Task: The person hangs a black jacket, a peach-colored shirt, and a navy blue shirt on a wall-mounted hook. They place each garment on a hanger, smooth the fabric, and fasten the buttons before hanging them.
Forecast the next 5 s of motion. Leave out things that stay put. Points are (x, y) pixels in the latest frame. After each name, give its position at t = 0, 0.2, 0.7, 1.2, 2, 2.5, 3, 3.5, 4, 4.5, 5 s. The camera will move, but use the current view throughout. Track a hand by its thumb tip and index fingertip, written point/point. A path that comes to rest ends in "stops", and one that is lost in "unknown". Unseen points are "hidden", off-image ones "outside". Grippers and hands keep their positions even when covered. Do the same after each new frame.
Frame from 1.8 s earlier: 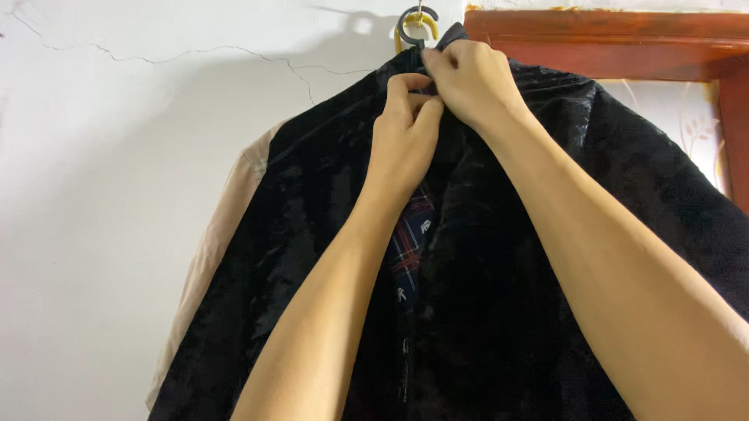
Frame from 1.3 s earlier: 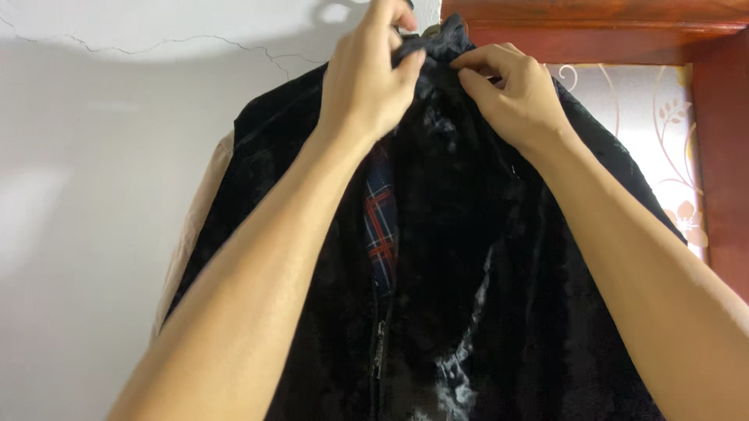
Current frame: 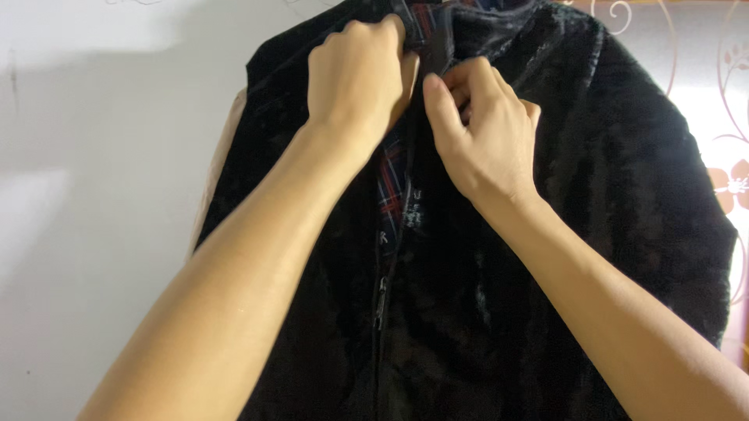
black velvet jacket: (451, 216) (456, 222) (434, 214) (443, 221) (460, 201) (463, 199) (460, 225) (450, 256) (450, 291) (255, 392) (255, 392)
left hand: (414, 47)/(390, 48) outside/(409, 18) (349, 63)/(379, 54) (398, 97)/(405, 78) outside outside (438, 16)/(423, 1) (443, 121)/(447, 82) (466, 264)/(459, 205) outside/(73, 407) unknown
right hand: (428, 84)/(447, 92) (447, 59)/(455, 84) (386, 67)/(445, 76) outside/(440, 17) (471, 42)/outside outside (501, 40)/outside (470, 135)/(478, 97) (500, 264)/(486, 229) outside unknown

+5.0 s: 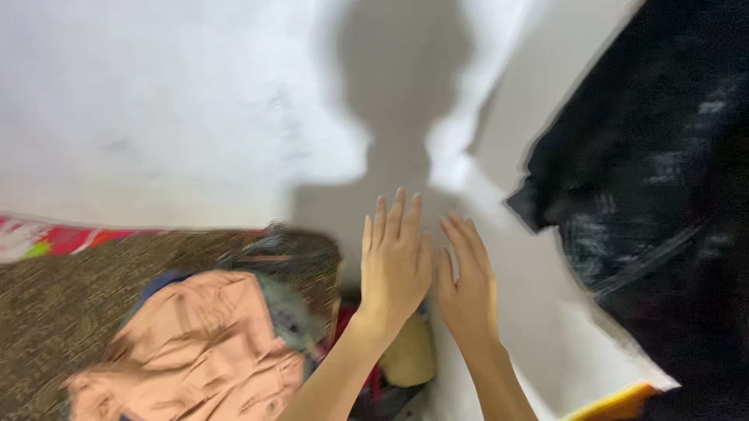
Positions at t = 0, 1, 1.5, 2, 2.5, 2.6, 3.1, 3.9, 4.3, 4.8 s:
peach button-up shirt: (193, 351) (193, 351) (193, 351) (193, 351) (232, 326) (237, 323) (238, 321) (237, 298) stops
black plastic hanger: hidden hidden hidden hidden hidden hidden hidden (298, 224) (301, 219) (245, 201)
left hand: (423, 237)/(413, 198) outside (65, 403)/(51, 385) (179, 398)/(128, 386) (206, 325)/(201, 321) (217, 309)/(214, 304) (247, 248)/(248, 246) (282, 229)/(277, 226) (279, 226)/(278, 218) (220, 208)/(222, 200)
right hand: (444, 251)/(444, 219) (218, 333)/(234, 306) (179, 354)/(191, 331) (247, 357)/(255, 324) (255, 306)/(262, 307) (261, 291)/(265, 291) (304, 240)/(306, 239) (325, 221)/(327, 214) (330, 216)/(330, 213) (257, 196)/(261, 192)

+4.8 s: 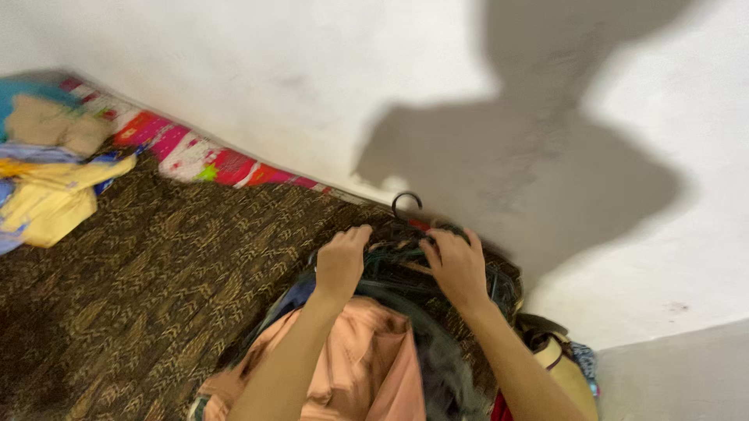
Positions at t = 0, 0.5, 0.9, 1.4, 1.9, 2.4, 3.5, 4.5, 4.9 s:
peach button-up shirt: (345, 368) (345, 368) outside outside outside outside outside outside (359, 410)
black plastic hanger: (400, 243) (296, 328) (314, 361) (322, 361) outside outside (307, 364) (294, 389) (302, 361)
left hand: (360, 243)/(366, 231) (193, 350)/(172, 363) (214, 393)/(203, 404) (175, 408)/(181, 411) outside outside outside/(166, 397) outside outside/(199, 400)
right hand: (422, 244)/(429, 234) (281, 299)/(296, 298) (315, 320)/(332, 318) (324, 319)/(337, 316) (226, 407)/(238, 393) outside outside/(417, 402) (469, 246)/(468, 243) (464, 227)/(463, 221)

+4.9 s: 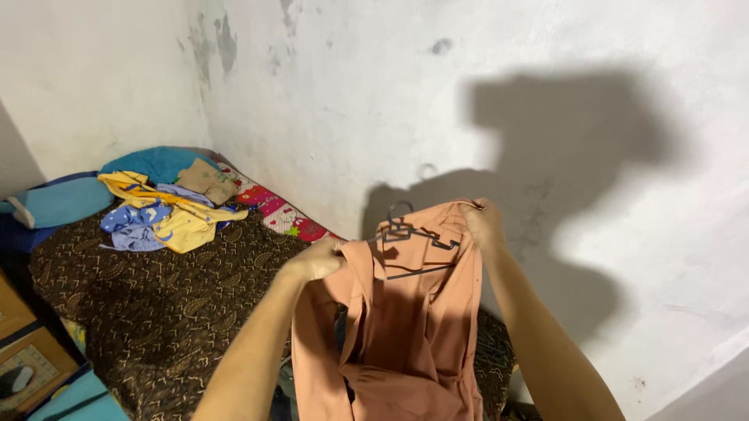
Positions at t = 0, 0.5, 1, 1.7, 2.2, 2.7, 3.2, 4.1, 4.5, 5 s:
peach button-up shirt: (398, 327) (413, 306) (423, 294) (457, 292) (448, 288) (463, 305) (456, 297) (458, 295) (475, 298) (506, 323)
black plastic hanger: (400, 242) (415, 206) (468, 207) (505, 200) (497, 200) (510, 217) (501, 201) (493, 192) (522, 214) (586, 207)
left hand: (344, 263)/(357, 252) (368, 218)/(376, 202) (399, 200)/(397, 203) (460, 208)/(447, 170) (462, 161)/(457, 170) (460, 219)/(462, 208) (452, 189)/(464, 180) (457, 192)/(462, 187) (483, 204)/(478, 206) (532, 208)/(549, 176)
right hand: (464, 204)/(465, 207) (470, 191)/(473, 177) (502, 215)/(515, 228) (536, 216)/(545, 238) (527, 221)/(534, 238) (538, 231)/(547, 246) (562, 221)/(556, 207) (561, 199)/(565, 189) (556, 237)/(575, 243) (638, 251)/(665, 263)

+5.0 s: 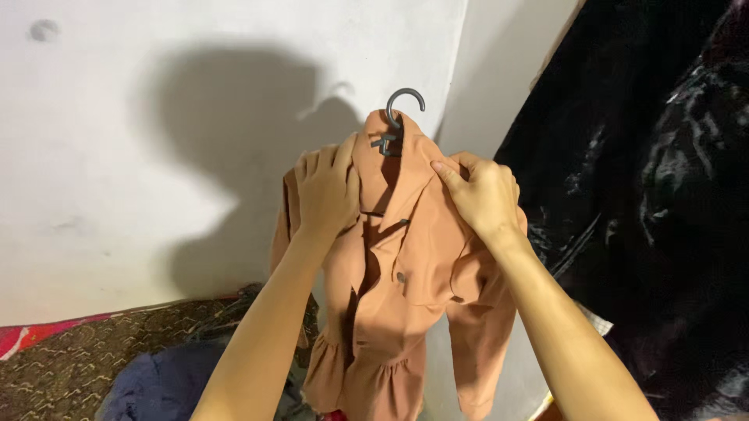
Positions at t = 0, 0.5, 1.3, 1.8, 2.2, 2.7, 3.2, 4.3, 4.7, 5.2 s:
peach button-up shirt: (386, 269) (502, 222) outside outside outside outside outside outside outside outside
black plastic hanger: (390, 152) (527, 80) outside outside hidden hidden hidden hidden hidden hidden
left hand: (352, 170)/(352, 139) (474, 91)/(474, 78) outside outside outside outside outside unknown
right hand: (436, 168)/(447, 168) (589, 96)/(596, 100) outside unknown

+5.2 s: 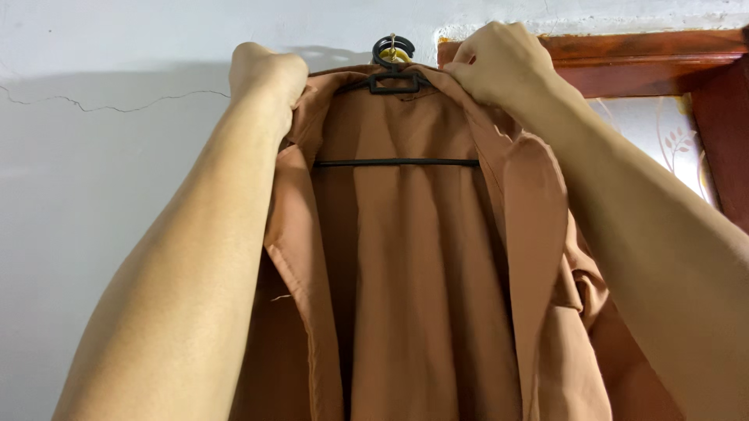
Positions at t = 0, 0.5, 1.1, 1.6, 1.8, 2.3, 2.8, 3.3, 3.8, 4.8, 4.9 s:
peach button-up shirt: (410, 275) (410, 248) (407, 259) (411, 265) (414, 264) (449, 356) outside outside outside outside outside
left hand: (291, 78)/(292, 74) (296, 66)/(304, 70) (317, 63)/(320, 83) (316, 45)/(322, 74) (320, 37)/(316, 53) (306, 133)/(243, 116) (390, 276)/(383, 272) outside outside (381, 358)/(320, 330) (395, 348)/(377, 339)
right hand: (452, 66)/(460, 70) (454, 51)/(477, 67) (447, 56)/(455, 53) (457, 43)/(469, 66) (462, 27)/(476, 35) (587, 153)/(584, 136) (501, 321)/(502, 299) outside outside (542, 338)/(578, 346) (535, 314)/(559, 332)

